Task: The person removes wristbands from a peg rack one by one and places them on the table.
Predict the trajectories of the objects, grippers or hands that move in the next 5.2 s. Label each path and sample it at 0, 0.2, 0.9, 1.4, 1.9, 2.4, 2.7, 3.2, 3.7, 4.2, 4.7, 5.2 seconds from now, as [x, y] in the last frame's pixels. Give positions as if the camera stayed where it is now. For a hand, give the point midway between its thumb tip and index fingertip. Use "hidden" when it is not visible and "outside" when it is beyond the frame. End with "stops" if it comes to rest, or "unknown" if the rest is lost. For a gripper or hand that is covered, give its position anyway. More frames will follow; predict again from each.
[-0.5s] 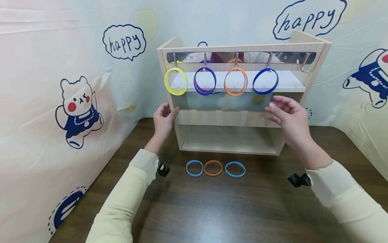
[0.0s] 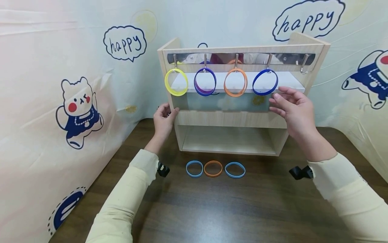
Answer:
dark blue wristband: [265, 82] [265, 82] [264, 83] [264, 83] [265, 83] [270, 79] [274, 77] [278, 85] [277, 100] [271, 115] [264, 131] [261, 145]
right hand: [271, 90] [271, 89] [267, 89] [267, 90] [270, 86] [275, 83] [279, 81] [283, 88] [282, 102] [275, 118] [268, 133] [266, 145]

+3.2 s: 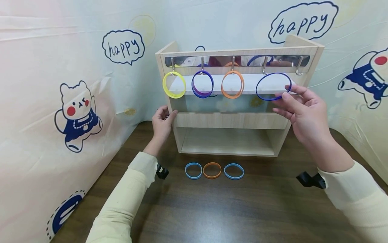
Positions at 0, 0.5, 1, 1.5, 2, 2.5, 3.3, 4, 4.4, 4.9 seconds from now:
dark blue wristband: [273, 86] [273, 101] [268, 116] [261, 132] [259, 145] [260, 154] [258, 167] [257, 172] stops
right hand: [279, 89] [278, 103] [272, 118] [265, 133] [264, 146] [263, 155] [262, 167] [260, 171] stops

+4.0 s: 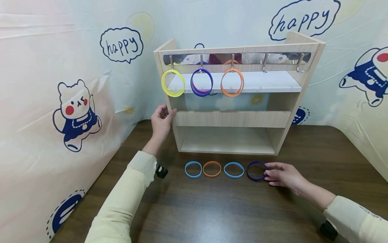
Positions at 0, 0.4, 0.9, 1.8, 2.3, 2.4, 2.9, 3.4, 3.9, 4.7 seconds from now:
right hand: [260, 170] [260, 171] [259, 172] [260, 172] [261, 166] [261, 162] [257, 141] [250, 120] [244, 102] [235, 90]

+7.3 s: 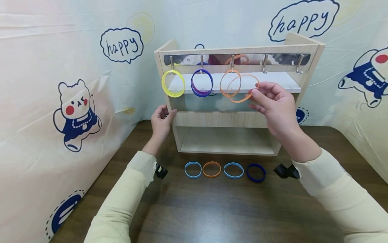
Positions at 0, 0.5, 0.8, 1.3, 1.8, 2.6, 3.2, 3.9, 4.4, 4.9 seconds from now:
orange wristband: [243, 88] [256, 104] [259, 113] [260, 131] [261, 143] [266, 154] [275, 162] [278, 170] [278, 173] [278, 174]
right hand: [248, 88] [262, 101] [265, 110] [265, 126] [265, 138] [270, 151] [279, 159] [281, 168] [282, 171] [281, 171]

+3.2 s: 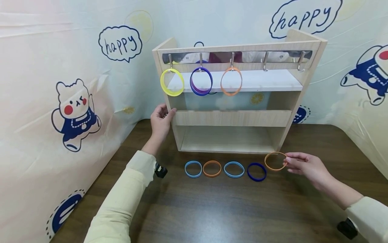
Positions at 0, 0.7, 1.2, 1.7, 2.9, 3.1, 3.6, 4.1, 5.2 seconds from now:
orange wristband: [276, 161] [279, 169] [280, 172] stops
right hand: [280, 159] [282, 167] [283, 170] [282, 170] [282, 171] [283, 170] [282, 155] [271, 135] [244, 103]

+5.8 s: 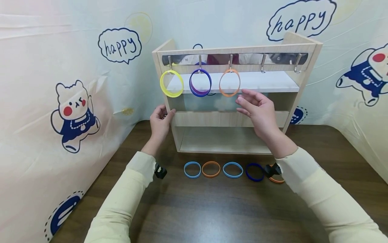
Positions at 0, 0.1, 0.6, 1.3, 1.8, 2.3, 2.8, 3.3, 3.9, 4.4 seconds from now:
orange wristband: [230, 83] [230, 83] [228, 83] [229, 82] [228, 81] [232, 78] [239, 80] [240, 80] [241, 77] [246, 85]
right hand: [234, 94] [233, 94] [229, 91] [228, 90] [229, 87] [233, 84] [242, 85] [244, 85] [244, 83] [250, 88]

